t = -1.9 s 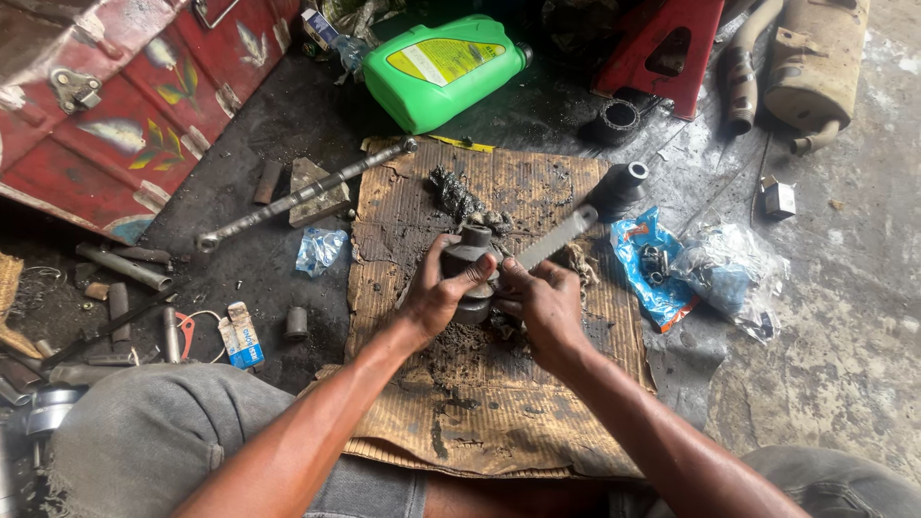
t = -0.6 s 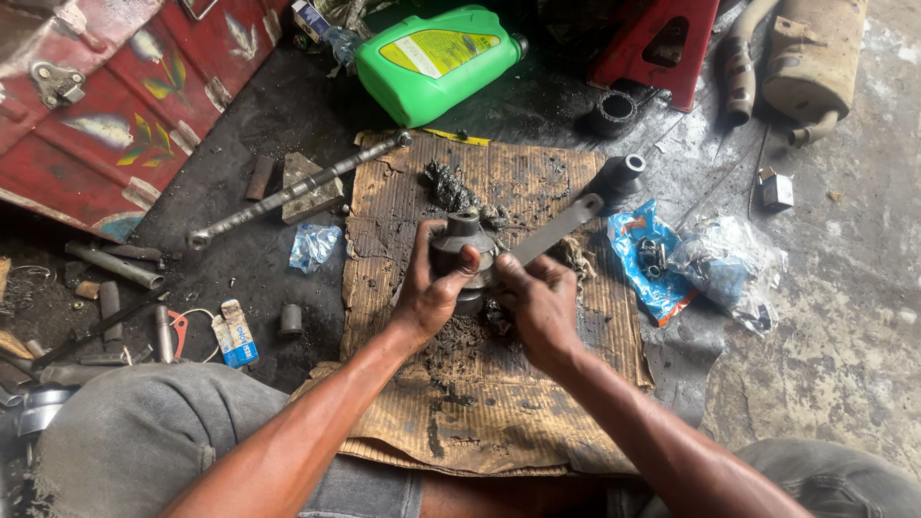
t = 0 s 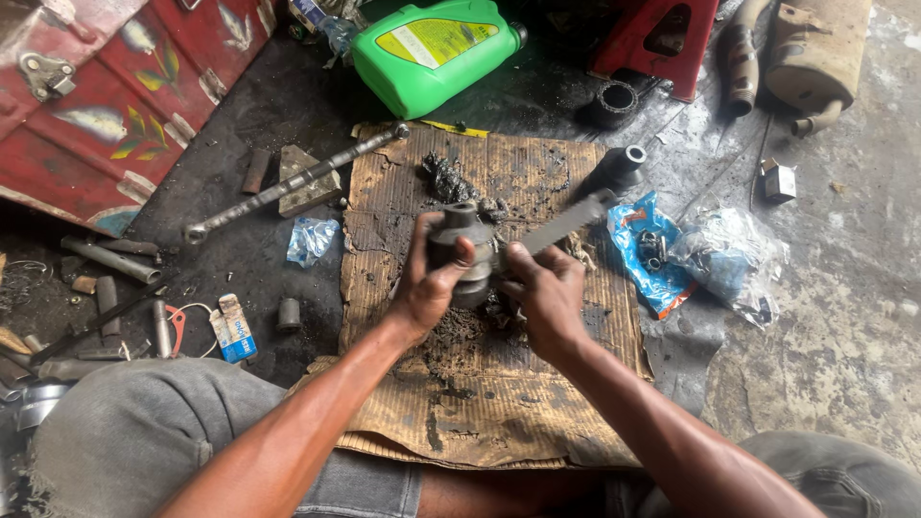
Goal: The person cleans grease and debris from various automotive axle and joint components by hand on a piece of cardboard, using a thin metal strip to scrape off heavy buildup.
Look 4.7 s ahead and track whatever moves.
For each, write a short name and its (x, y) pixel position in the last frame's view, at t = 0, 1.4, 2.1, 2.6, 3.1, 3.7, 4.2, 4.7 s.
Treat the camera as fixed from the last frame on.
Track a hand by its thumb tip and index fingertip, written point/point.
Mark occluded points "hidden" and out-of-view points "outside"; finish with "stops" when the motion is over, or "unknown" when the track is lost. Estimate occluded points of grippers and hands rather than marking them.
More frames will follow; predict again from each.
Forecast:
thin flat metal strip: (554, 230) (542, 236) (540, 236) (538, 230) (548, 230) (542, 219) (547, 220) (534, 225)
left hand: (466, 243)/(460, 227) (478, 249)/(459, 233) (477, 249)/(455, 236) (475, 251)/(453, 236) (487, 260)/(454, 228) (469, 243)/(459, 231) (468, 247)/(462, 232) (462, 241)/(456, 224)
right hand: (514, 247)/(504, 252) (490, 268)/(487, 273) (488, 268)/(484, 273) (489, 261)/(483, 271) (497, 252)/(492, 263) (494, 250)/(487, 258) (498, 254)/(490, 258) (485, 265)/(480, 269)

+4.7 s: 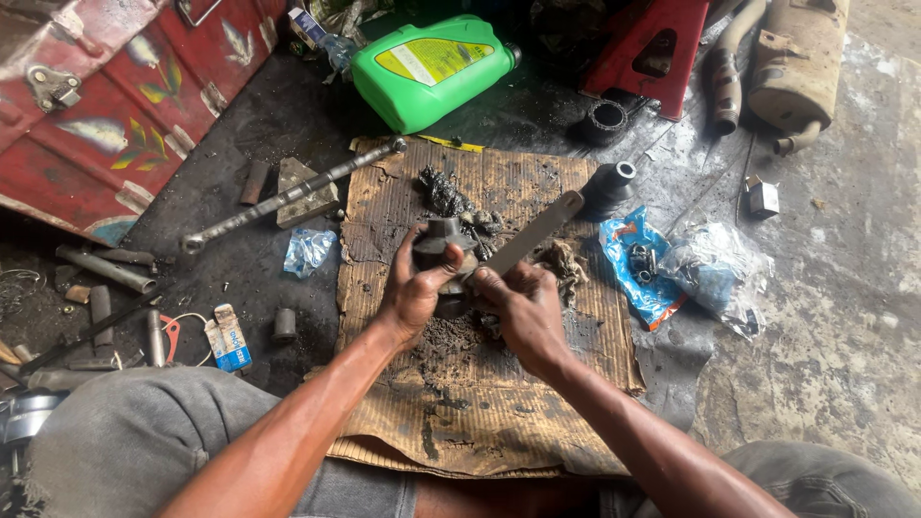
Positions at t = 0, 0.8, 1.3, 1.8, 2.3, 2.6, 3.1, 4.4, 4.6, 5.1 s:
thin flat metal strip: (530, 236) (554, 226) (537, 231) (517, 241) (532, 231) (532, 232) (525, 240) (555, 230) (562, 221) (545, 226)
left hand: (460, 251)/(455, 235) (472, 256)/(436, 238) (467, 259)/(457, 247) (478, 258)/(450, 233) (473, 254)/(450, 245) (477, 251)/(450, 237) (468, 250)/(447, 239) (450, 240)/(436, 230) (450, 249)/(442, 218) (476, 279)/(469, 247)
right hand: (482, 275)/(477, 279) (502, 251)/(495, 258) (485, 265)/(482, 267) (476, 280)/(474, 283) (489, 270)/(486, 273) (486, 270)/(483, 272) (477, 280)/(476, 282) (492, 277)/(503, 264) (508, 247)/(506, 252) (498, 254)/(493, 264)

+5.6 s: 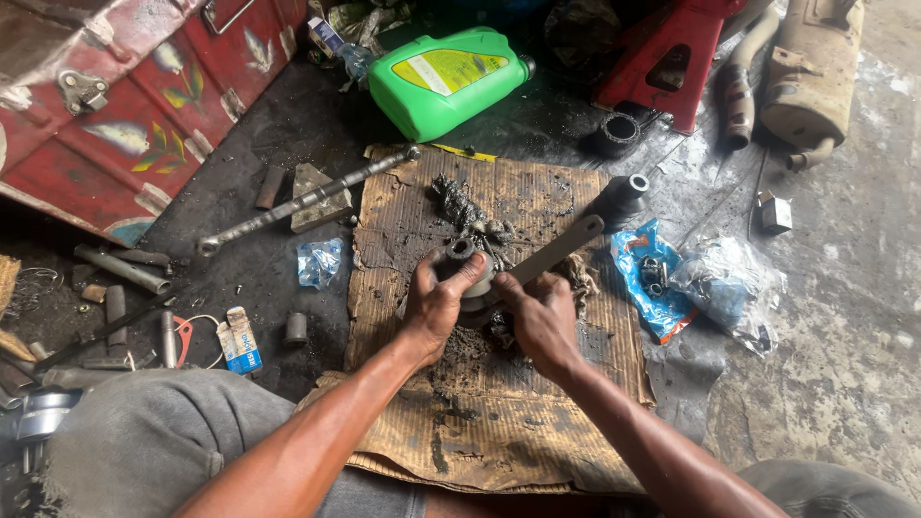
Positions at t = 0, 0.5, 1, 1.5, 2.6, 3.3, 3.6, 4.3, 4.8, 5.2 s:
thin flat metal strip: (548, 255) (566, 234) (562, 243) (537, 243) (552, 241) (526, 249) (545, 244) (531, 254) (544, 248) (517, 260)
left hand: (479, 261)/(443, 253) (485, 267)/(445, 248) (486, 259)/(432, 240) (485, 256)/(426, 243) (488, 259)/(468, 265) (478, 259)/(472, 274) (467, 253)/(471, 262) (455, 258)/(460, 271) (456, 257)/(460, 276) (455, 258)/(465, 277)
right hand: (499, 278)/(499, 286) (514, 258)/(508, 269) (513, 263)/(509, 274) (497, 277)/(495, 279) (506, 268)/(501, 278) (489, 288)/(478, 289) (499, 272)/(497, 274) (490, 286)/(488, 290) (499, 280)/(492, 284) (489, 294)/(472, 297)

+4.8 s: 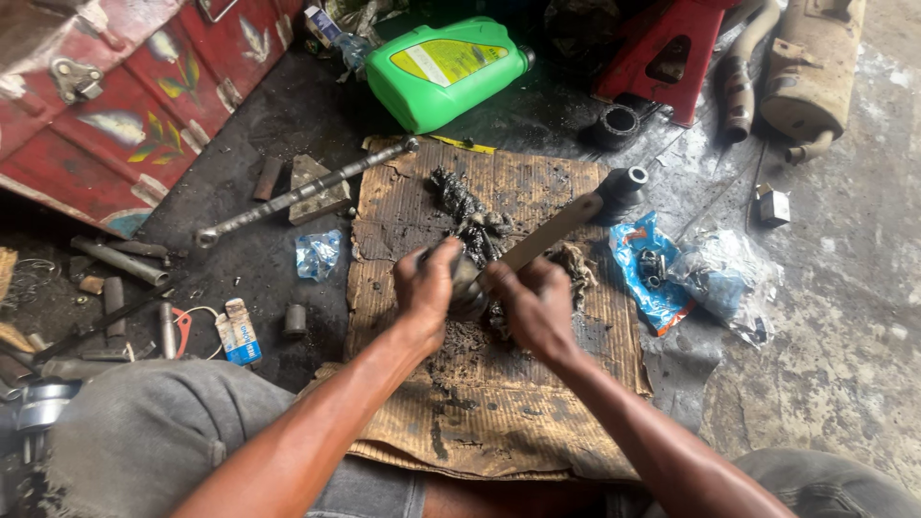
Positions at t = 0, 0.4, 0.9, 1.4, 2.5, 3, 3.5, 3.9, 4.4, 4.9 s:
black ribbed rubber axle boot: (459, 285) (453, 282) (458, 286) (457, 287) (450, 256) (456, 270) (446, 258) (430, 251) (442, 258) (448, 258)
thin flat metal strip: (544, 237) (517, 249) (542, 230) (518, 251) (584, 219) (577, 236) (606, 339) stops
left hand: (455, 246)/(459, 265) (455, 247)/(464, 267) (483, 245)/(463, 267) (434, 239)/(448, 275) (430, 204)/(461, 226) (451, 236)/(465, 233) (456, 272)/(463, 229) (423, 213)/(432, 215) (447, 221)/(449, 227) (457, 235)/(458, 234)
right hand: (499, 270)/(491, 274) (488, 283)/(471, 287) (496, 265)/(492, 266) (485, 278)/(478, 289) (534, 239)/(529, 233) (538, 218)/(524, 236) (603, 328)/(590, 320) (533, 270)/(518, 264) (492, 312)/(474, 263) (526, 312)/(481, 251)

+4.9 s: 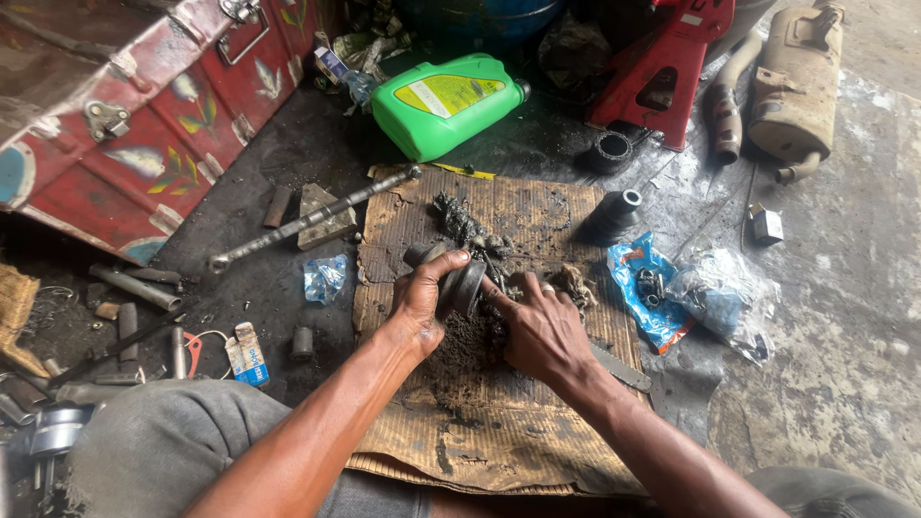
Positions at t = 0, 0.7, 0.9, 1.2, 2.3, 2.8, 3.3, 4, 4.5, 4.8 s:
left hand: (460, 260)/(461, 259) (434, 249)/(438, 249) (428, 249)/(433, 251) (426, 252)/(435, 243) (437, 332)/(456, 288) (437, 333)/(448, 310) (440, 325)/(457, 281) (464, 309)/(471, 282) (462, 302)/(466, 266) (459, 293)/(460, 255)
right hand: (528, 333)/(483, 275) (499, 345)/(467, 297) (485, 366)/(456, 305) (476, 364)/(443, 300) (500, 315)/(473, 298) (506, 326)/(472, 315) (505, 339)/(464, 326) (518, 321)/(485, 310) (509, 341)/(473, 319) (517, 342)/(474, 322)

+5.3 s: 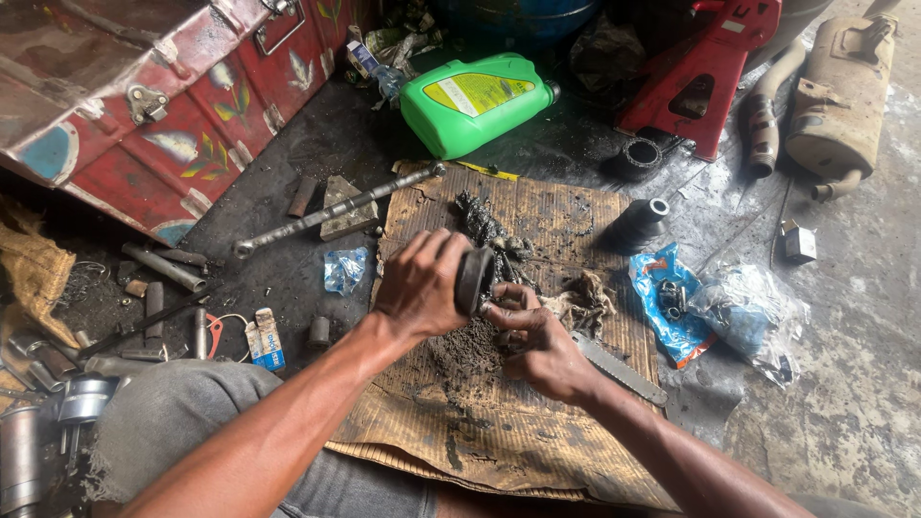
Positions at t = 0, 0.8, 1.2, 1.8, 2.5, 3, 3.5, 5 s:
black ribbed rubber axle boot: (469, 281) (467, 265) (435, 243) (445, 249) (433, 243) (462, 282) (469, 312) (475, 294)
greasy twisted rag: (520, 278) (520, 278) (520, 278) (509, 288) (504, 278) (512, 296) (514, 281) (514, 281)
left hand: (480, 274)/(466, 249) (476, 266)/(463, 228) (444, 262)/(425, 227) (435, 275)/(432, 236) (438, 267)/(423, 228) (473, 308)/(468, 266) (458, 345)/(479, 304) (472, 294)/(473, 253)
right hand: (502, 368)/(478, 323) (516, 353)/(484, 267) (555, 333)/(539, 297) (521, 300)/(535, 313) (483, 325)/(482, 320) (534, 326)/(529, 302) (535, 313)/(474, 317) (489, 378)/(458, 319)

